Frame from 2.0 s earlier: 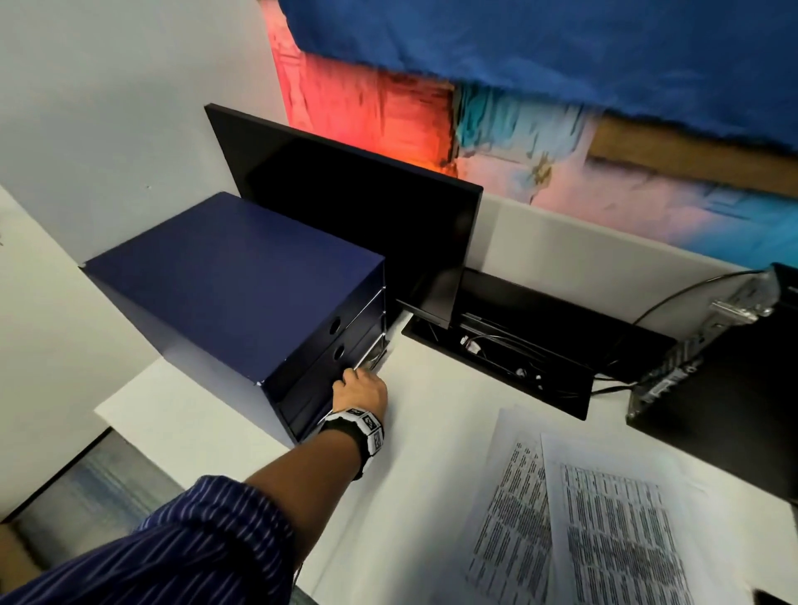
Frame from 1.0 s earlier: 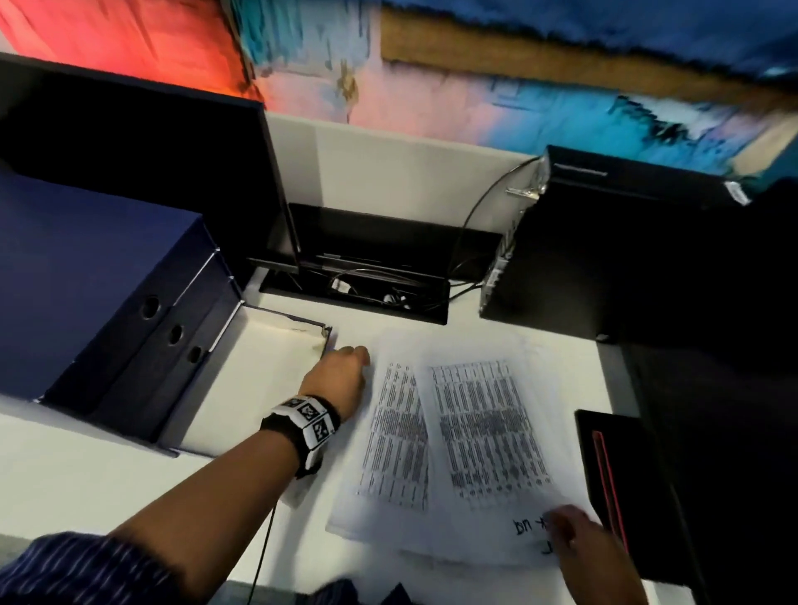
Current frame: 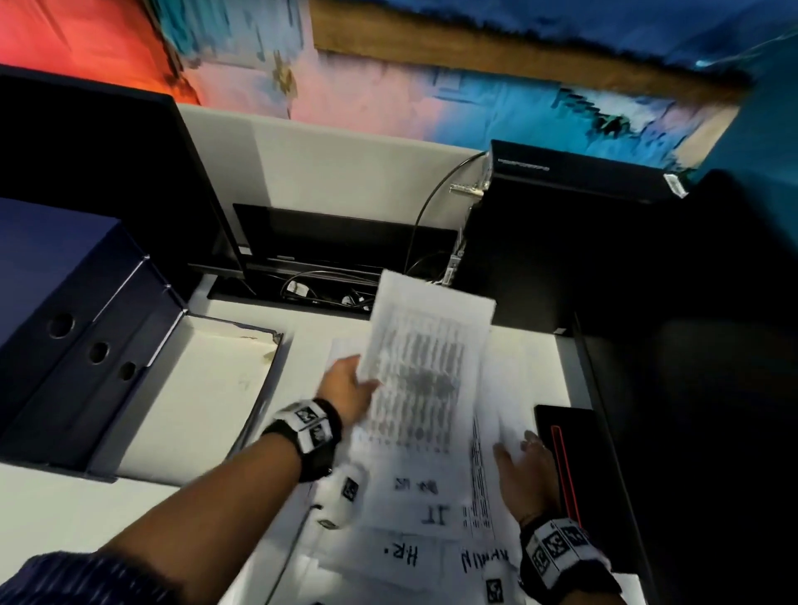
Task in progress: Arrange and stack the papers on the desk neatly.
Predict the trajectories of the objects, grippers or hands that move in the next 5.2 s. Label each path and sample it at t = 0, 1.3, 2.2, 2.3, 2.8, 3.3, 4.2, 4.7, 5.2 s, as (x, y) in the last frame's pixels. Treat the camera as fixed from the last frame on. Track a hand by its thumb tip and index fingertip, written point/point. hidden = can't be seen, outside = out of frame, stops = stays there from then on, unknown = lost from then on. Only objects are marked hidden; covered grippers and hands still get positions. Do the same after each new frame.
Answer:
stack of printed papers: (418, 399) (293, 360) (402, 425) (401, 433) (391, 365) (388, 376) (280, 316) (506, 318) (403, 418)
left hand: (376, 380)/(379, 375) (248, 348)/(245, 356) (324, 399)/(322, 409) (326, 388)/(320, 399) (333, 366)/(329, 346) (344, 355)/(340, 343) (244, 281)/(236, 303) (346, 378)/(325, 373) (343, 387)/(324, 388)
right hand: (494, 445)/(523, 438) (458, 455)/(479, 418) (450, 411)/(483, 399) (464, 424)/(487, 402) (425, 391)/(458, 360) (420, 380)/(450, 361) (434, 446)/(455, 440) (551, 341)/(575, 347) (475, 442)/(487, 404)

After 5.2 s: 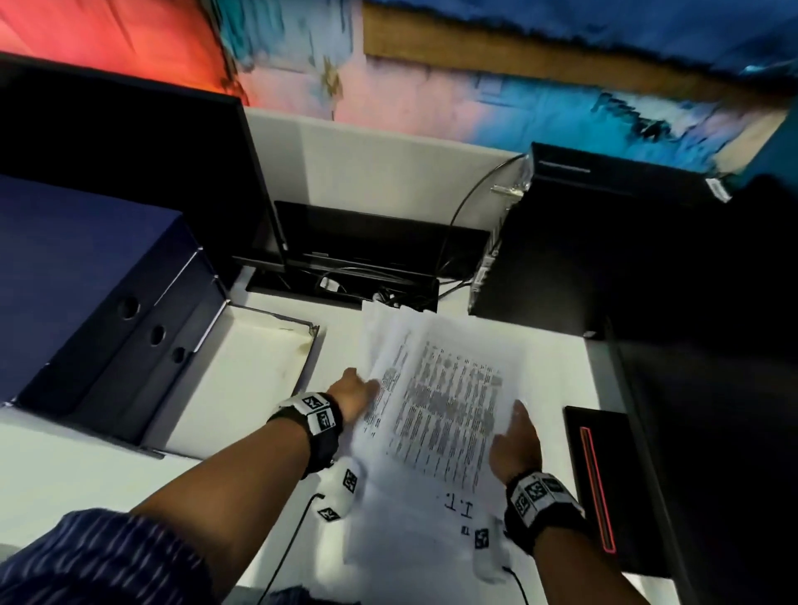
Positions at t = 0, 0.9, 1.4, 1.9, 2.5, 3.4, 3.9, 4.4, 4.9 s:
stack of printed papers: (436, 412) (434, 350) (430, 347) (451, 353) (450, 349) (452, 353) (453, 348) (468, 340) (442, 326)
left hand: (377, 379)/(357, 380) (377, 359)/(379, 335) (382, 343)/(371, 303) (414, 342)/(406, 303) (407, 324)/(403, 298) (397, 267)/(402, 272) (391, 252)/(395, 254) (439, 282)/(424, 230) (431, 263)/(426, 260)
right hand: (504, 439)/(516, 403) (469, 381)/(501, 352) (470, 358)/(486, 344) (482, 343)/(520, 313) (522, 333)/(554, 309) (486, 360)/(506, 343) (492, 352)/(511, 343) (511, 340)/(516, 339) (498, 329)/(505, 333)

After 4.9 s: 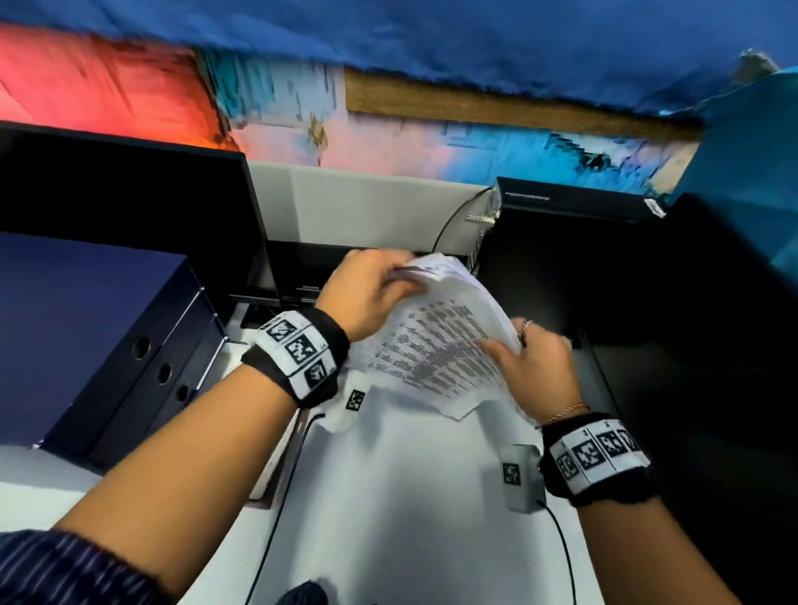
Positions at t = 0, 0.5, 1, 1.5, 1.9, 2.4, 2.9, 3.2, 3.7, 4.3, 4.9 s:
stack of printed papers: (436, 339) (439, 381) (456, 378) (472, 343) (458, 359) (456, 363) (453, 370) (455, 366) (457, 365) (452, 361) (441, 351)
left hand: (423, 284)/(418, 282) (375, 361)/(371, 355) (402, 356)/(403, 338) (412, 330)/(410, 321) (402, 344)/(403, 328) (424, 350)/(399, 305) (385, 288)/(393, 279) (388, 288)/(397, 269) (429, 320)/(393, 271) (429, 325)/(415, 248) (366, 317)/(364, 303)
right hand: (486, 339)/(493, 341) (518, 388)/(527, 376) (528, 377)/(540, 382) (516, 345)/(530, 328) (494, 368)/(505, 364) (483, 364)/(510, 342) (545, 326)/(528, 323) (548, 334)/(535, 321) (497, 357)/(510, 346) (490, 353)/(495, 349) (526, 372)/(548, 348)

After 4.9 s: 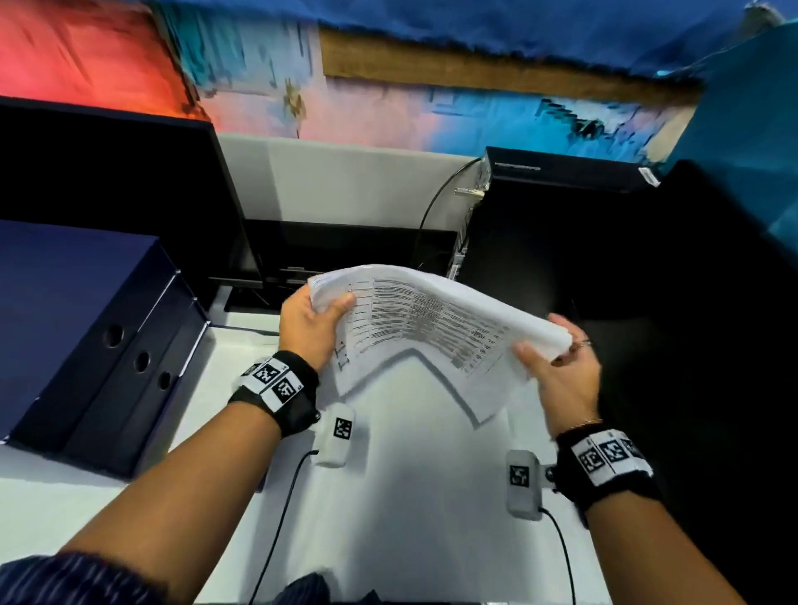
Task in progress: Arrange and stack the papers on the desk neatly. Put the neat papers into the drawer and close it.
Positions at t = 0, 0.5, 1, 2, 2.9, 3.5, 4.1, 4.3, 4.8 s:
stack of printed papers: (430, 331) (436, 351) (438, 355) (439, 322) (450, 336) (450, 323) (436, 404) (432, 427) (435, 419)
left hand: (352, 297)/(349, 283) (367, 349)/(366, 348) (366, 350)/(370, 345) (385, 291)/(387, 284) (419, 306)/(361, 240) (357, 287)/(356, 267) (363, 373)/(351, 365) (346, 393)/(338, 386) (342, 389)/(343, 384)
right hand: (517, 349)/(539, 325) (493, 378)/(502, 389) (501, 388)/(505, 412) (527, 327)/(576, 294) (482, 349)/(485, 352) (529, 355)/(539, 347) (507, 416)/(526, 398) (510, 423)/(534, 409) (513, 425)/(506, 425)

